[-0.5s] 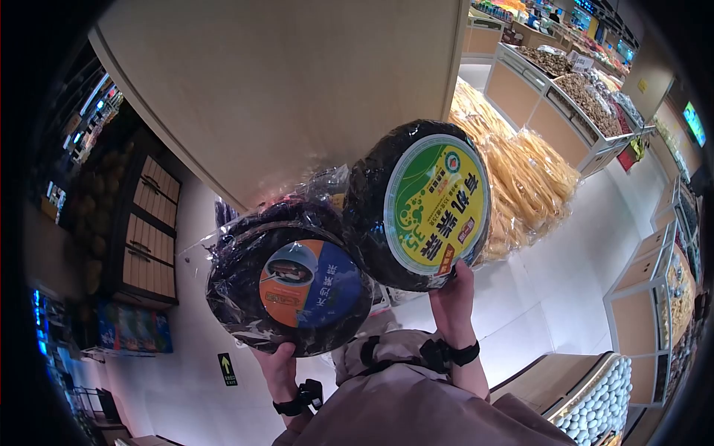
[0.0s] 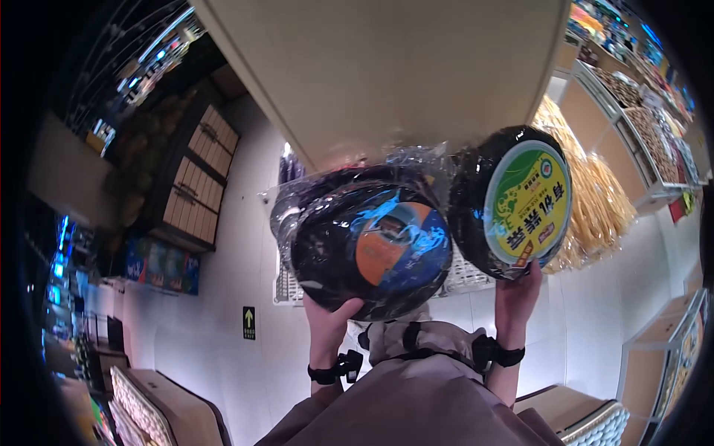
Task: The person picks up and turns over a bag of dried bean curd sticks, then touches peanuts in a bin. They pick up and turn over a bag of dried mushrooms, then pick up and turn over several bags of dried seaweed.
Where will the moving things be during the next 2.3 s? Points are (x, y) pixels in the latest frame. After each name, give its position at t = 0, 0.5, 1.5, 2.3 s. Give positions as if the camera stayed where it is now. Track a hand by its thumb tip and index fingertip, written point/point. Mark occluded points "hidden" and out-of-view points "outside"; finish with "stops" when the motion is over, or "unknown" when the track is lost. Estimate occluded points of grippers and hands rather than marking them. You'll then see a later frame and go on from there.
round seaweed pack with green and yellow label: (511, 203) (496, 241) (456, 243) (456, 243)
round seaweed pack with blue and orange label: (371, 252) (355, 256) (376, 256) (402, 337)
clear bag of purple dried seaweed: (340, 185) (321, 191) (354, 188) (335, 227)
left hand: (357, 300)/(322, 263) (337, 302)/(316, 274) (354, 293)/(333, 266) (317, 274)/(318, 280)
right hand: (537, 263)/(527, 244) (527, 247)/(544, 236) (423, 276)/(432, 238) (468, 314)/(479, 300)

